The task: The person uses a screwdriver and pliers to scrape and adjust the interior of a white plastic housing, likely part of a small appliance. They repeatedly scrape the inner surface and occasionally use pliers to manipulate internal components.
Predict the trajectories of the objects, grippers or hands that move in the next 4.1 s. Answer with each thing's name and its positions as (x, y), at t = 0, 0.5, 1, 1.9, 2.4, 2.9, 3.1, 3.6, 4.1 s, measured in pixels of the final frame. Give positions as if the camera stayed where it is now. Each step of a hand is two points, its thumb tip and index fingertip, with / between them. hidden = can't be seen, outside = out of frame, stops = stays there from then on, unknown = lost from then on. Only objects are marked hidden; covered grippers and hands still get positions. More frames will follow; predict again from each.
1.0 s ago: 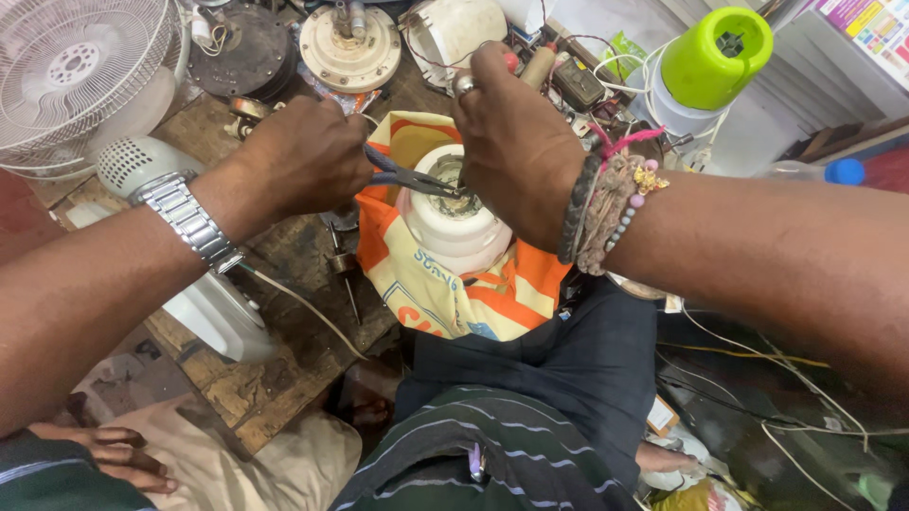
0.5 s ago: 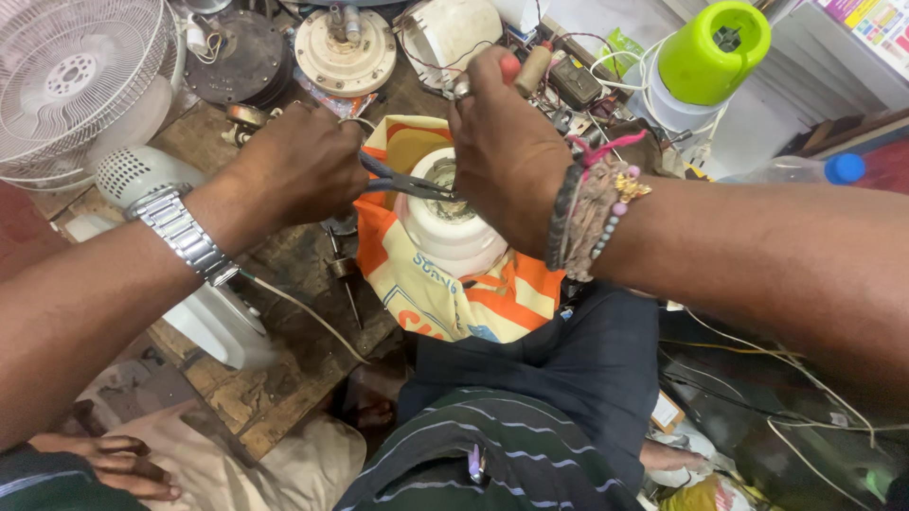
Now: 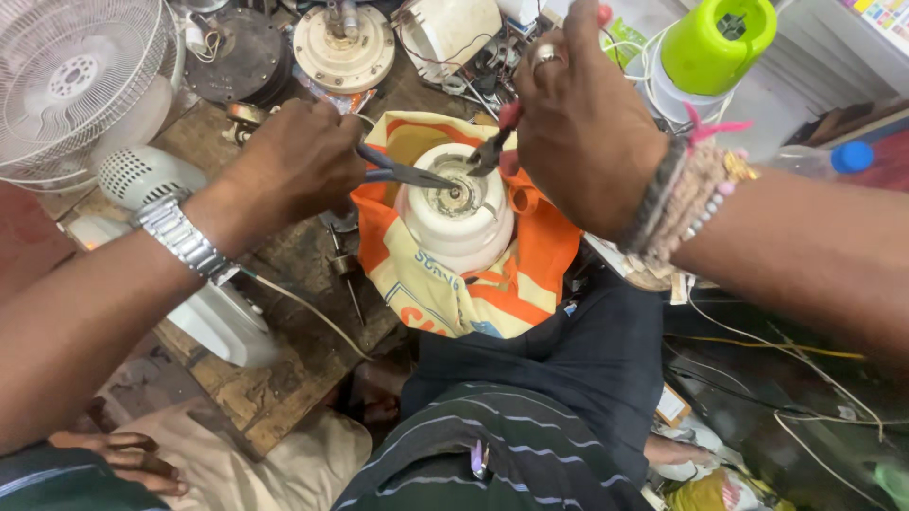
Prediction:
blue-handled long-nose pliers: (399, 172) (399, 190) (400, 186) (399, 189) (401, 191) stops
red-handled cutting pliers: (503, 138) (508, 147) (483, 154) (468, 180) (512, 158) (497, 153) (496, 150) (480, 153) (490, 147)
left hand: (344, 209)/(317, 175) (345, 209)/(329, 201) (348, 190)/(322, 188) (345, 200)/(322, 192) (348, 202)/(330, 204) (343, 206)/(332, 208) (339, 215)/(328, 212) (340, 212)/(327, 211) (342, 206)/(331, 203)
right hand: (524, 158)/(575, 118) (545, 162)/(563, 118) (511, 183)/(540, 127) (521, 185)/(532, 162) (546, 175)/(572, 140) (518, 171)/(544, 112) (527, 171)/(542, 121) (533, 185)/(540, 144) (521, 167)/(537, 117)

